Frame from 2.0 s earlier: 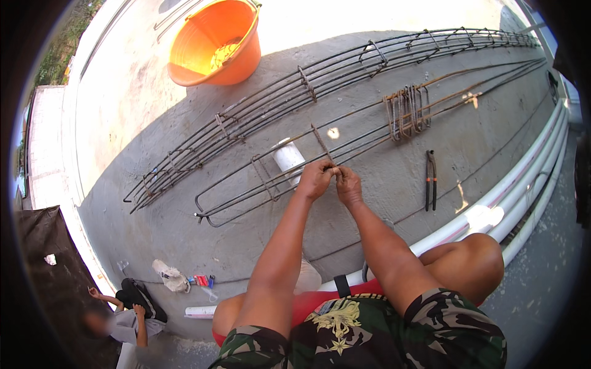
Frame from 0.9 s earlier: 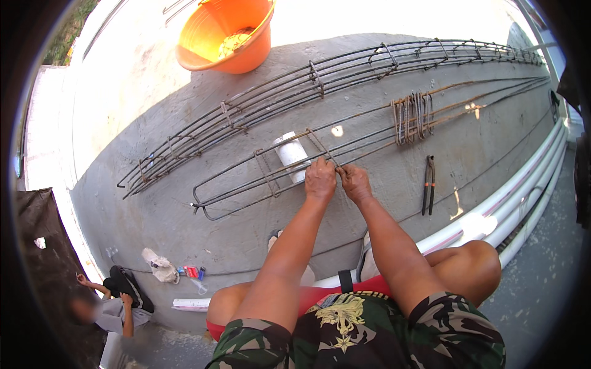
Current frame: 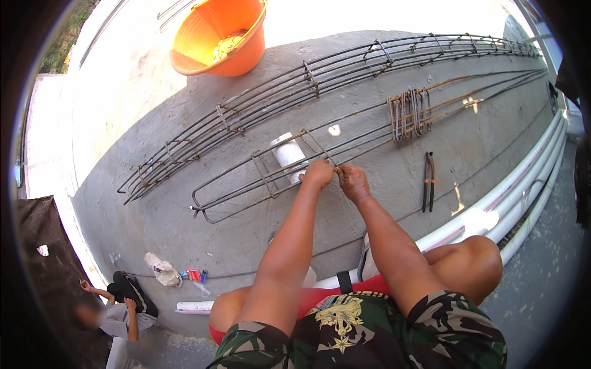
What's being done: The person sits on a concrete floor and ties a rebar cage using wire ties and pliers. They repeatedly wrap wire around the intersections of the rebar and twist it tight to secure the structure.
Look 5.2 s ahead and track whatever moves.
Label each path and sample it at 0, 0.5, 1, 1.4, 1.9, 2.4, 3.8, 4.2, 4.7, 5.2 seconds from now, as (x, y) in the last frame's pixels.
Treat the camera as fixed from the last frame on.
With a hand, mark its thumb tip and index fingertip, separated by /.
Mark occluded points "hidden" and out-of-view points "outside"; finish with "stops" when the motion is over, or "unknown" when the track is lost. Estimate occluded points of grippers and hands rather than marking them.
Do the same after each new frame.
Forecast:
black pliers with orange bands: (428, 179) (428, 179) (428, 179) (428, 179) (428, 179) (428, 179) (428, 179) (428, 179) (429, 180) (410, 185)
left hand: (334, 166)/(330, 165) (334, 172)/(329, 170) (332, 164)/(325, 161) (334, 163)/(329, 162) (337, 160)/(334, 160) (335, 161)/(334, 166) (344, 164)/(341, 166) (343, 164)/(340, 165) (335, 171)/(336, 165) (349, 174)/(346, 155)
right hand: (339, 168)/(341, 171) (340, 169)/(343, 172) (342, 169)/(345, 172) (341, 169)/(344, 171) (340, 168)/(342, 172) (337, 168)/(341, 170) (345, 172)/(348, 171) (347, 168)/(347, 177) (424, 193)/(435, 187) (414, 192)/(412, 192)

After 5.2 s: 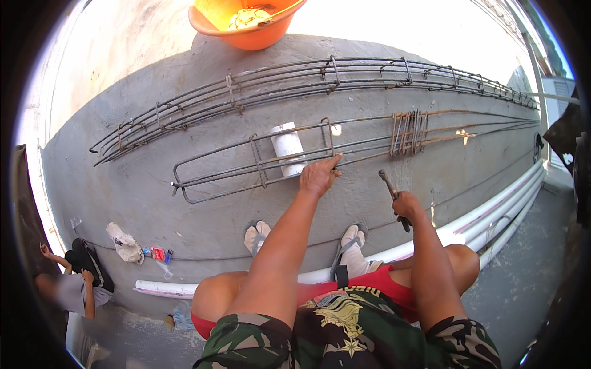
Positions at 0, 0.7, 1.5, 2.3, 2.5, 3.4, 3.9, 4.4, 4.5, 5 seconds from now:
black pliers with orange bands: (394, 196) (372, 182) (372, 183) (366, 196) (371, 197) (372, 186) (365, 201) (358, 199) (358, 206) (365, 201)
left hand: (340, 175)/(341, 156) (347, 179)/(345, 154) (333, 169)/(343, 158) (342, 185)/(347, 160) (363, 188)/(367, 173) (371, 185)/(372, 171) (363, 198)/(372, 182) (359, 201)/(368, 193) (357, 201)/(366, 191) (359, 197)/(373, 189)
right hand: (397, 204)/(394, 203) (380, 193)/(375, 170) (383, 189)/(385, 179) (363, 207)/(366, 209) (366, 207)/(369, 207) (373, 195)/(384, 194) (372, 222)/(383, 216) (366, 223)/(376, 212) (361, 229)/(368, 226) (370, 219)/(377, 218)

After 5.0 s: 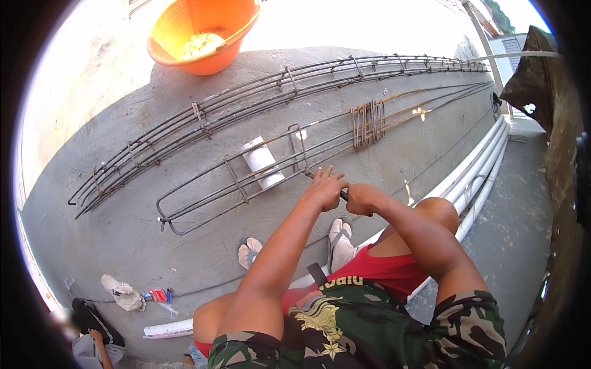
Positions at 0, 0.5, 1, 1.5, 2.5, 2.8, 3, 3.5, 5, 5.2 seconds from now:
black pliers with orange bands: (341, 193) (330, 184) (404, 167) (411, 169) (397, 159) stops
short piece of tie wire: (307, 173) (299, 141) hidden hidden hidden hidden hidden hidden hidden hidden
long thin tie wire: hidden hidden hidden hidden hidden hidden hidden (455, 155) (374, 64) (343, 60)
left hand: (334, 191)/(345, 181) (285, 122)/(307, 132) (174, 20)/(185, 38) (162, 141)/(151, 137) (345, 73)/(334, 69) (379, 92)/(370, 86) (375, 106)/(368, 99) (329, 92)/(314, 85) (435, 65)/(420, 64) (404, 58)/(387, 62)
right hand: (350, 208)/(356, 205) (361, 218)/(329, 188) (414, 210)/(390, 174) (403, 183)/(404, 185) (399, 241)/(399, 241) (417, 239)/(417, 240) (424, 222)/(426, 219) (438, 164)/(442, 165) (440, 63)/(433, 61) (406, 55)/(398, 56)

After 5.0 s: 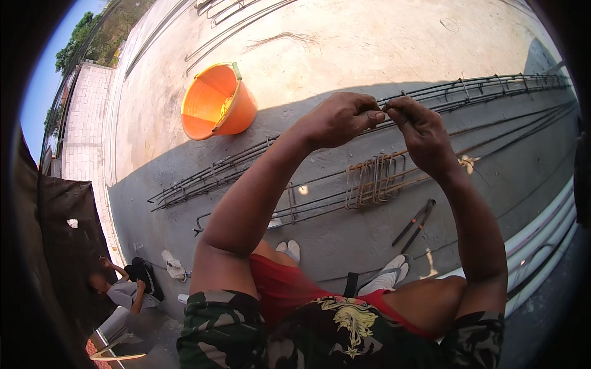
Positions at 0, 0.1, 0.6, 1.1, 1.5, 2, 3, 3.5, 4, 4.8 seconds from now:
long thin tie wire: (384, 109) (345, 112) (298, 171) (231, 166) (224, 150) (312, 50) (371, 112) (416, 140) (348, 154) (403, 133)
left hand: (385, 117)/(375, 117) (329, 123)/(323, 130) (240, 158)/(245, 167) (176, 162)/(180, 166) (165, 149)/(170, 153) (244, 160)/(263, 144) (256, 159)/(261, 164) (282, 167)/(286, 170) (278, 165)/(282, 169) (334, 206)/(343, 206)
right hand: (390, 112)/(386, 110) (332, 118)/(335, 119) (283, 180)/(289, 179) (266, 174)/(268, 171) (256, 163)/(257, 158) (262, 93)/(255, 92) (465, 65)/(464, 61) (503, 145)/(501, 145) (339, 176)/(352, 142) (453, 41)/(430, 24)

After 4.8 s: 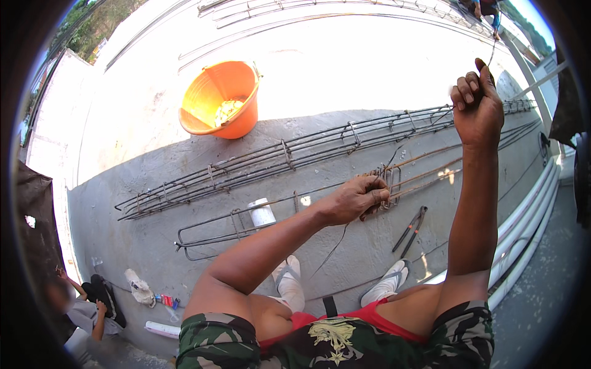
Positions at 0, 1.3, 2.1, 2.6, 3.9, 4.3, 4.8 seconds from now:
long thin tie wire: (401, 148) (329, 160) (317, 206) (306, 215) (297, 203) stops
left hand: (386, 193)/(384, 198) (303, 166)/(300, 166) (297, 194)/(298, 196) (296, 193)/(294, 195) (289, 201)/(292, 199) (289, 207)/(287, 203) (290, 205)/(287, 205)
right hand: (486, 72)/(470, 59) (348, 169)/(347, 171) (326, 211)/(325, 211) (298, 203)/(297, 205) (295, 201)/(297, 207) stops

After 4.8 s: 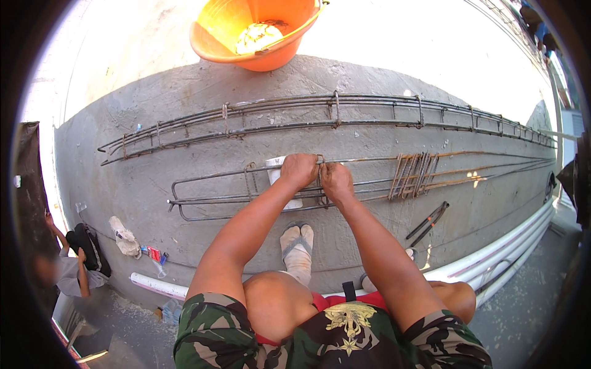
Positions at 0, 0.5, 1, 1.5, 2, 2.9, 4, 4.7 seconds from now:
black pliers with orange bands: (430, 220) (430, 220) (430, 220) (430, 220) (430, 220) (430, 222) (358, 172) (364, 167)
long thin tie wire: (321, 164) (323, 161) (321, 163) (329, 162) (329, 161) (388, 146) (360, 146) (355, 143)
left hand: (317, 167)/(312, 165) (318, 164)/(319, 159) (314, 165)/(316, 156) (309, 170)/(321, 162) (312, 168)/(322, 160) (315, 166)/(318, 152) (321, 165)/(322, 158) (324, 162)/(324, 159)
right hand: (322, 165)/(326, 172) (321, 167)/(325, 173) (320, 167)/(325, 171) (338, 164)/(338, 166) (338, 162)/(338, 162) (420, 226)/(434, 230) (373, 169)/(374, 167) (387, 169)/(387, 166)

